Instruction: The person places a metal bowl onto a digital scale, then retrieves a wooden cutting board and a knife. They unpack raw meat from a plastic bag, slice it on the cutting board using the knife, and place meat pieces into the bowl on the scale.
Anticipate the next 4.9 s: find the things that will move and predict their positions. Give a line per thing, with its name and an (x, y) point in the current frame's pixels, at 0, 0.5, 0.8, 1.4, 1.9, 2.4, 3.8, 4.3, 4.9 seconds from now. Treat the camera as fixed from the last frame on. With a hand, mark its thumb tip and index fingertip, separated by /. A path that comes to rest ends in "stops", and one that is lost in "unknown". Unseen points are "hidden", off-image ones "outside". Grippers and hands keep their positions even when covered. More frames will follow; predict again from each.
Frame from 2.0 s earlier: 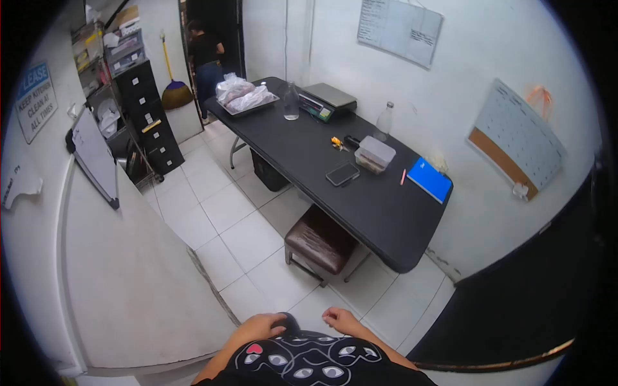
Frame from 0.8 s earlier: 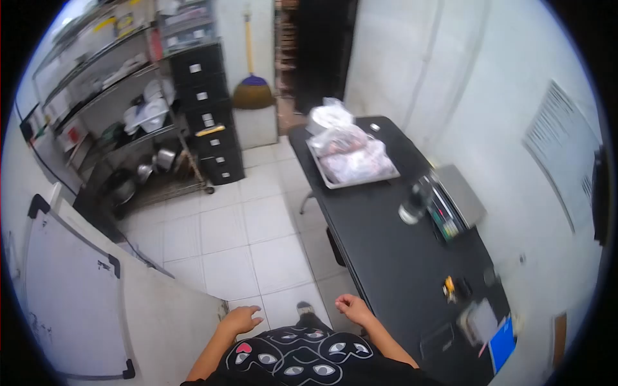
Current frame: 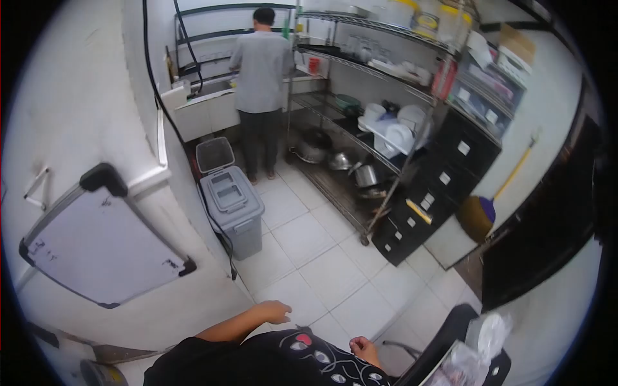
stainless steel mixing bowl: (340, 160) (340, 160) (340, 160) (340, 160) (340, 160) (340, 160) (342, 156) (344, 149) (321, 140)
left hand: (289, 321)/(290, 312) (325, 244)/(324, 239) (290, 246)/(286, 245) (287, 208)/(284, 209) (293, 173)/(292, 175) (317, 158)/(319, 158) (331, 159)/(331, 160) (335, 154)/(334, 153) (307, 158)/(308, 158)
right hand: (352, 343)/(352, 344) (375, 272)/(376, 274) (366, 209)/(366, 212) (325, 169)/(324, 170) (339, 157)/(339, 159) (346, 170)/(346, 171) (347, 159)/(347, 161) (354, 155)/(351, 153) (319, 146)/(322, 149)

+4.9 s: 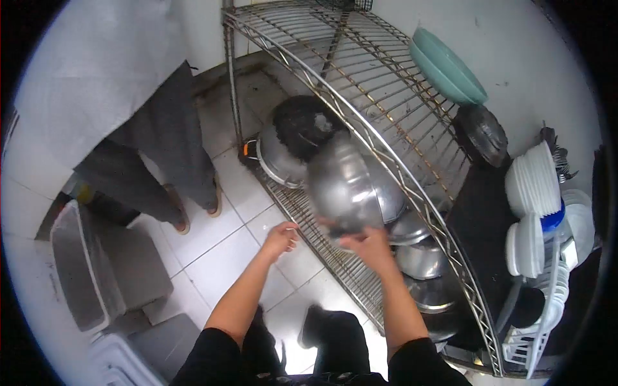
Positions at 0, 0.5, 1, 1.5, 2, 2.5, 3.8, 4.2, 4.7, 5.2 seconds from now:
stainless steel mixing bowl: (344, 188) (301, 321) hidden hidden hidden hidden hidden hidden hidden hidden
left hand: (293, 233)/(297, 227) (209, 350)/(215, 343) unknown
right hand: (341, 241)/(349, 239) outside unknown

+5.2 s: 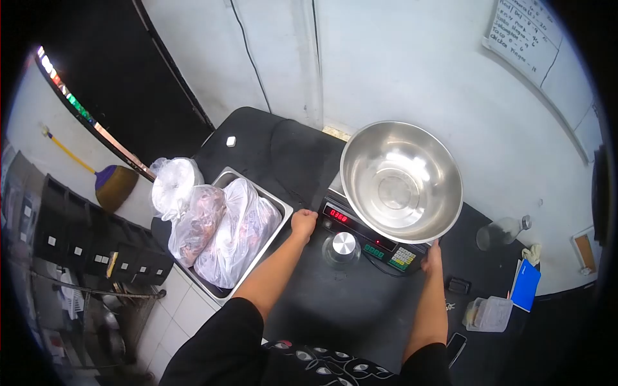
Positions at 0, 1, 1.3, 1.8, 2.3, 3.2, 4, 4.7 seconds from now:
knotted translucent plastic bag of meat: (197, 224) (197, 224) (197, 224) (197, 224) (197, 224) (194, 228) (163, 235) (174, 243)
left hand: (315, 213)/(315, 215) (310, 230)/(305, 222) (306, 257)/(304, 248) (268, 319)/(268, 311) (229, 324)/(231, 322) (179, 204)/(177, 197) (147, 173)/(155, 173) (163, 202)/(164, 200)
right hand: (435, 234)/(423, 235) (438, 226)/(428, 224) (436, 226)/(428, 224) (435, 223)/(424, 221) (443, 236)/(437, 237) (350, 345)/(349, 345) (345, 320)/(344, 319) (189, 237)/(190, 229)

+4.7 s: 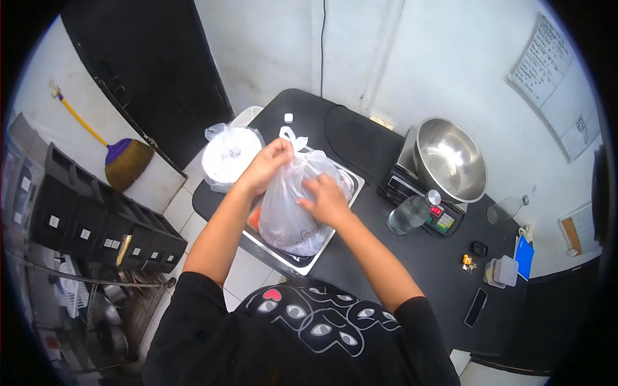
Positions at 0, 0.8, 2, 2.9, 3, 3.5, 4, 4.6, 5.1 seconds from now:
glass water bottle with silver cap: (410, 214) (410, 214) (410, 214) (440, 245) (449, 256) (474, 274) stops
knotted translucent plastic bag of meat: (294, 201) (287, 201) (307, 188) (325, 194) (323, 193) (305, 194) (291, 197) (291, 202) (296, 204)
left hand: (293, 154)/(291, 153) (306, 207)/(302, 209) (303, 216)/(298, 212) (312, 213)/(299, 213) (312, 213)/(302, 212) (306, 201)/(302, 195) (306, 208)/(302, 202) (297, 208)/(299, 201) (237, 176)/(232, 177)
right hand: (306, 195)/(307, 187) (310, 213)/(313, 205) (388, 215)/(402, 215) (453, 233)/(471, 239) (464, 243)/(479, 249) (489, 267)/(495, 276) (323, 213)/(327, 199) (308, 205)/(307, 185) (340, 205)/(343, 200)

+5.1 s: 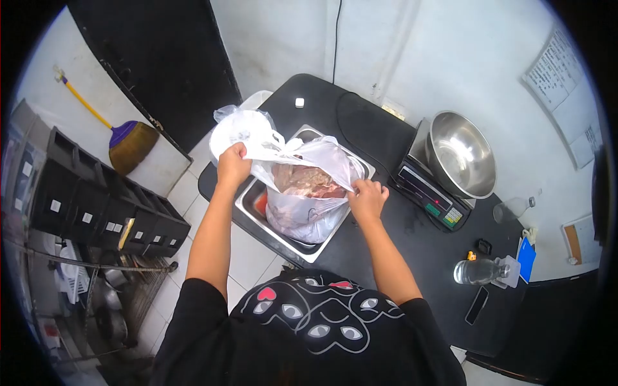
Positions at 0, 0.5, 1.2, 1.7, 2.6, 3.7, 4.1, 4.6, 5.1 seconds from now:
knotted translucent plastic bag of meat: (306, 189) (309, 188) (310, 187) (314, 189) (312, 184) (310, 187) (310, 186) (311, 186) (319, 185)
slab of raw red meat: (309, 181) (309, 181) (309, 181) (309, 181) (322, 175) (308, 171) (314, 167) (327, 177) (318, 175)
left hand: (247, 158)/(242, 159) (240, 132)/(240, 129) (314, 136)/(314, 130) (325, 144)/(321, 134) (335, 208)/(335, 196) (287, 166)/(289, 163) (293, 167)/(293, 165) (332, 195)/(328, 188) (287, 171)/(287, 167)
right hand: (352, 193)/(355, 188) (355, 201)/(356, 198) (355, 165)/(359, 167) (359, 175)/(361, 177) (352, 202)/(353, 206) (353, 213)/(353, 216) (350, 215)/(350, 218) (357, 207)/(355, 213) (312, 220)/(310, 197)

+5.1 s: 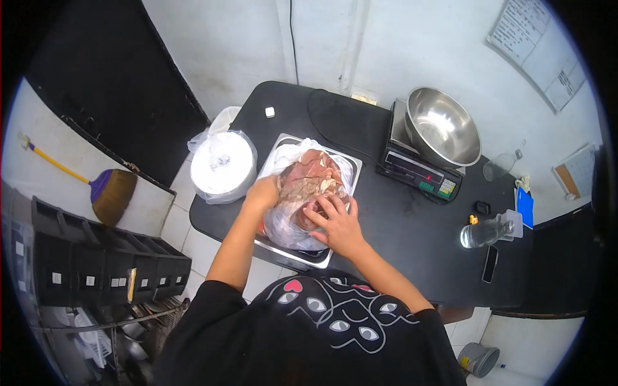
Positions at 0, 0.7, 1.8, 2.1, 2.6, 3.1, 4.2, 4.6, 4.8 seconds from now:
slab of raw red meat: (309, 183) (315, 188) (313, 189) (312, 189) (331, 188) (299, 187) (300, 193) stops
left hand: (277, 186)/(275, 182) (274, 191)/(280, 189) (271, 210)/(273, 206) (289, 208)/(292, 204) (319, 210)/(322, 201) (273, 219)/(272, 205) (263, 218)/(264, 219) (263, 218)/(266, 216) (265, 218)/(269, 210)
right hand: (316, 231)/(309, 209) (315, 235)/(313, 215) (414, 280)/(421, 273) (405, 266)/(411, 258) (413, 279)/(420, 272) (406, 259)/(412, 251) (404, 254)/(408, 246) (402, 251)/(404, 241) (398, 250)/(399, 240)

